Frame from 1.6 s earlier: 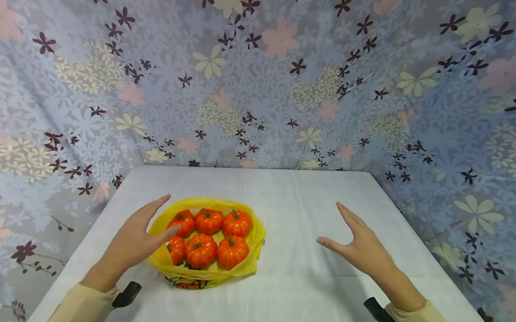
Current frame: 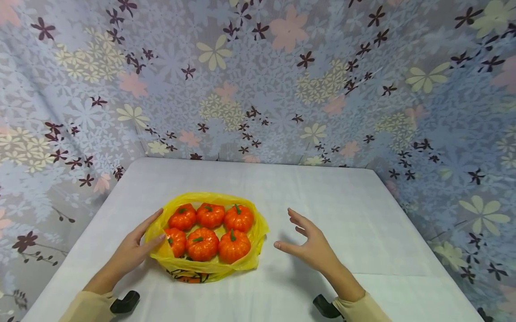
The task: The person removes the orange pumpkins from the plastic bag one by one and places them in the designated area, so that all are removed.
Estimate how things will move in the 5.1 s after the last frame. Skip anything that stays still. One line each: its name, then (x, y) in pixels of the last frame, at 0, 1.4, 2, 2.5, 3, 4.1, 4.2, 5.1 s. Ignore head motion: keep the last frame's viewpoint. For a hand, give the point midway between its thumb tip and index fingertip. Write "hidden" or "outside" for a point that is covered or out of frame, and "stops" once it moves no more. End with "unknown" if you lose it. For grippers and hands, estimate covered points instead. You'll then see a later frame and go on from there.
small orange pumpkin: (235, 246) (235, 246) (235, 246) (235, 246) (234, 245) (233, 240) (234, 238) (246, 225)
right hand: (287, 224) (257, 231) (246, 234) (240, 238) (238, 242) (237, 235) (238, 235) (252, 222)

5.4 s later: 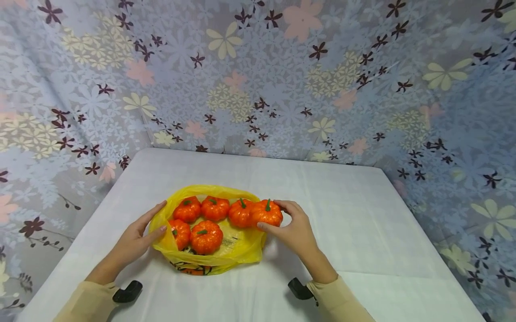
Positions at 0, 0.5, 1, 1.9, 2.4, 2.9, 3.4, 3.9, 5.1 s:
small orange pumpkin: (266, 215) (298, 211) (330, 213) (367, 216) (373, 218) stops
right hand: (271, 212) (303, 208) (337, 209) (375, 212) (383, 214) (387, 216) (382, 218) (388, 209) (373, 194)

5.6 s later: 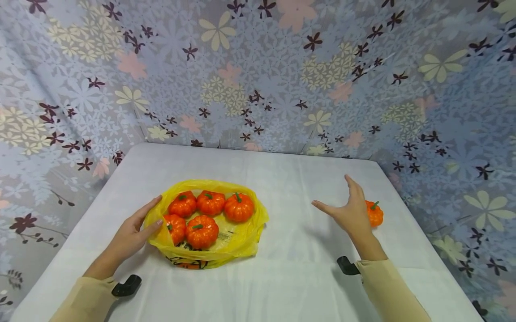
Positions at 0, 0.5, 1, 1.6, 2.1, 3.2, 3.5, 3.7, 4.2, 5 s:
small orange pumpkin: (239, 207) (239, 207) (239, 207) (239, 207) (239, 207) (239, 208) (238, 207) (239, 205) (249, 197) (270, 193)
right hand: (337, 187) (308, 191) (285, 196) (261, 200) (251, 205) (247, 207) (247, 207) (248, 204) (258, 197) (279, 192)

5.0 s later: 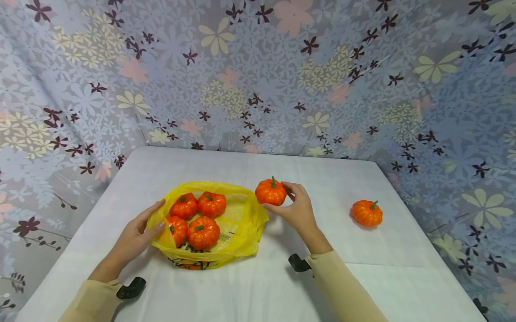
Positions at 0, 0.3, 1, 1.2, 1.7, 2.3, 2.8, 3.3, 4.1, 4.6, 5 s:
small orange pumpkin: (270, 193) (281, 194) (304, 201) (312, 202) (328, 206) (332, 207) stops
right hand: (279, 193) (288, 194) (312, 201) (320, 203) (335, 206) (340, 208) (341, 210) (344, 203) (326, 195) (303, 197) (283, 202)

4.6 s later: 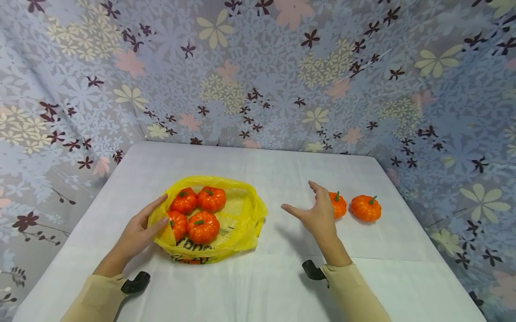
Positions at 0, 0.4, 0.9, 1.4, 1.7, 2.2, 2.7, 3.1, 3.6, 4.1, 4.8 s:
small orange pumpkin: (203, 227) (203, 227) (203, 227) (203, 227) (203, 227) (203, 227) (203, 226) (203, 226) (202, 225) (204, 217) (234, 200)
right hand: (302, 193) (283, 198) (262, 202) (241, 207) (228, 214) (216, 219) (211, 224) (209, 227) (209, 224) (211, 217) (241, 200)

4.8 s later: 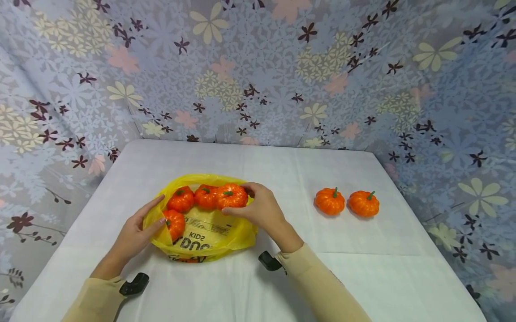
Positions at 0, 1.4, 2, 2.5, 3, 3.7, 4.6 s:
small orange pumpkin: (231, 199) (284, 194) (295, 196) (298, 198) stops
right hand: (238, 198) (291, 194) (301, 196) (305, 198) (308, 197) (301, 186) (266, 192)

